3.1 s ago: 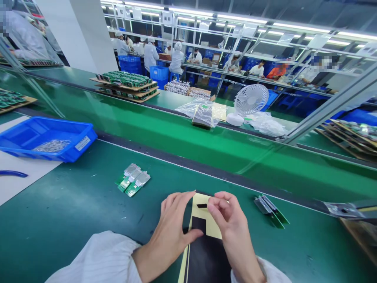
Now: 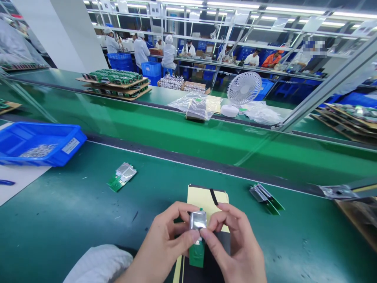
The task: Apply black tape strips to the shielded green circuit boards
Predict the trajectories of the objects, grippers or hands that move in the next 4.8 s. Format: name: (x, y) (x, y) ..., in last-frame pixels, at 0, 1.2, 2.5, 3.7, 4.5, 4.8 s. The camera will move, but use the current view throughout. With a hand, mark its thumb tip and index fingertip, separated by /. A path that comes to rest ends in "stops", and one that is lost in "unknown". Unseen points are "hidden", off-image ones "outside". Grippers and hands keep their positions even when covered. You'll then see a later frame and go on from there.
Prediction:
black tape strip: (214, 197) (199, 235) (199, 234) (198, 235) (200, 233) (201, 236)
left hand: (202, 226)/(200, 216) (202, 239)/(202, 207) (201, 227)/(196, 210) (201, 229)/(196, 212) (200, 229)/(198, 206) (200, 233)/(202, 208)
right hand: (206, 224)/(217, 206) (207, 232)/(207, 246) (208, 228)/(212, 247) (207, 229)/(208, 244) (203, 228)/(203, 229) (205, 229)/(205, 232)

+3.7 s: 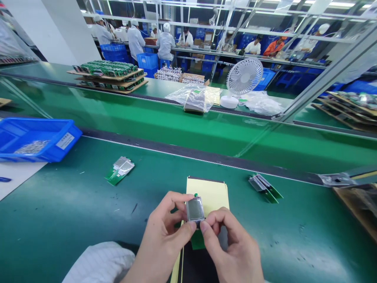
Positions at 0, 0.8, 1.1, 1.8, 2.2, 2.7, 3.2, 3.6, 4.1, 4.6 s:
shielded green circuit board: (196, 220) (198, 220) (200, 222) (201, 214) (201, 222) (205, 221) (202, 223) (204, 228) (258, 188) (260, 190)
black tape strip: (197, 224) (199, 222) (200, 225) (201, 216) (201, 224) (206, 225) (202, 227) (203, 230) hidden hidden
left hand: (200, 218)/(195, 203) (199, 219)/(197, 197) (199, 222)/(200, 198) (201, 221)/(199, 192) (205, 221)/(198, 201) (204, 233)/(203, 201) (203, 228)/(200, 203) (202, 229)/(203, 206) (193, 210)/(194, 201) (183, 210)/(191, 192)
right hand: (206, 219)/(207, 232) (202, 217)/(202, 219) (204, 219)/(204, 222) (207, 217)/(206, 213) (204, 221)/(209, 223) (206, 221)/(211, 222) (206, 218)/(209, 223) (205, 215)/(207, 215) (259, 185)/(256, 187) (258, 188)/(259, 183)

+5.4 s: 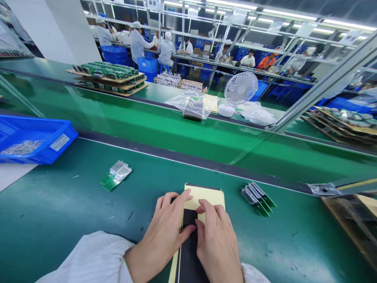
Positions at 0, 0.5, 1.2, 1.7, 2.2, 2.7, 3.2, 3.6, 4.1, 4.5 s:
shielded green circuit board: (118, 176) (118, 176) (118, 176) (118, 176) (119, 172) (182, 214) (190, 221) (192, 226) (194, 229) (196, 230)
black tape strip: (195, 217) (195, 217) (199, 207) (195, 217) (205, 213) (208, 217) (196, 234) (192, 232) (193, 231) (195, 232)
left hand: (182, 222)/(193, 195) (182, 222)/(193, 196) (187, 222)/(194, 199) (181, 215)/(187, 222) (124, 172)/(125, 166) (187, 215)/(185, 191) (186, 244)/(194, 197) (188, 247)/(196, 204) (195, 233)/(198, 207) (199, 232)/(197, 207)
right hand: (207, 221)/(197, 205) (205, 218)/(199, 202) (206, 205)/(212, 198) (198, 219)/(199, 216) (213, 212)/(216, 222) (216, 218)/(215, 229) (202, 234)/(206, 243) (197, 230)/(199, 240) (200, 228)/(201, 240) (202, 229)/(202, 240)

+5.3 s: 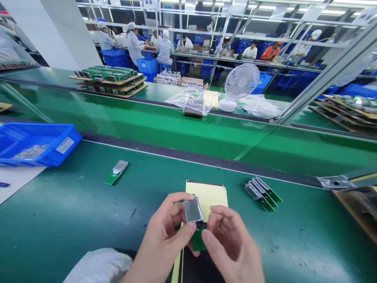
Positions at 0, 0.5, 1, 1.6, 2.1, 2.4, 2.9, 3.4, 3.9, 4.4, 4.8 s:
shielded green circuit board: (195, 222) (197, 228) (198, 227) (199, 233) (198, 225) (198, 231) (199, 228) (199, 232) (203, 230) (256, 197) (255, 199)
black tape strip: (199, 226) (197, 231) (199, 229) (199, 235) (198, 227) (198, 232) (200, 230) (200, 235) (202, 233) hidden hidden
left hand: (202, 217)/(197, 200) (199, 223)/(198, 207) (198, 224)/(200, 200) (201, 233)/(203, 205) (202, 231)/(200, 202) (202, 229)/(200, 206) (203, 227)/(202, 205) (203, 228)/(200, 211) (205, 230)/(200, 202) (184, 211)/(187, 202) (179, 218)/(184, 195)
right hand: (206, 223)/(212, 212) (200, 224)/(201, 227) (203, 224)/(197, 221) (200, 231)/(201, 234) (203, 222)/(200, 222) (200, 229)/(204, 229) (205, 226)/(205, 225) (201, 225)/(205, 232) (209, 219)/(212, 224) (256, 195)/(256, 197) (253, 199)/(257, 196)

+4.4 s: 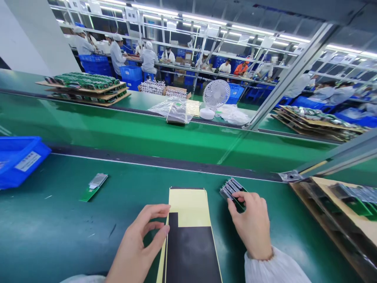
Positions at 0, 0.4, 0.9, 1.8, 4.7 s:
shielded green circuit board: (94, 187) (94, 187) (94, 187) (94, 187) (171, 229)
black tape strip: (176, 220) (176, 220) (176, 220) (180, 213) (174, 235)
left hand: (167, 219)/(170, 209) (162, 227)/(168, 203) (164, 232)/(174, 198) (168, 234)/(175, 202) (171, 251)/(178, 206)
right hand: (231, 195)/(232, 197) (229, 198)/(233, 195) (186, 222)/(176, 211) (187, 205)/(189, 202) unknown

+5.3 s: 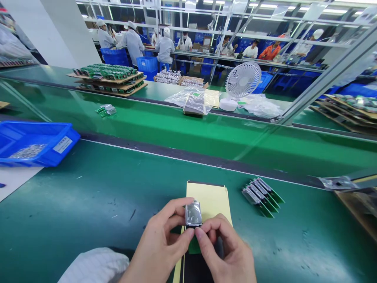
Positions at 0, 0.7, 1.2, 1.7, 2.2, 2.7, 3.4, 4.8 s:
shielded green circuit board: (194, 226) (194, 227) (194, 230) (195, 231) (194, 223) (197, 226) (201, 224) (248, 207)
black tape strip: (194, 227) (195, 230) (195, 232) (196, 234) (196, 227) (198, 229) (202, 231) hidden
bunch of shielded green circuit boards: (107, 109) (107, 109) (107, 109) (107, 109) (107, 109) (107, 109) (107, 109) (193, 120)
left hand: (195, 227)/(196, 203) (196, 223)/(195, 208) (198, 227)/(197, 203) (195, 233)/(199, 209) (198, 228)/(198, 200) (201, 229)/(200, 202) (202, 235)/(199, 199) (191, 125)/(187, 117)
right hand: (200, 226)/(200, 238) (195, 225)/(195, 225) (199, 227)/(199, 227) (199, 226)/(200, 231) (199, 225)/(201, 221) (201, 228)/(203, 226) (206, 221)/(210, 225) unknown

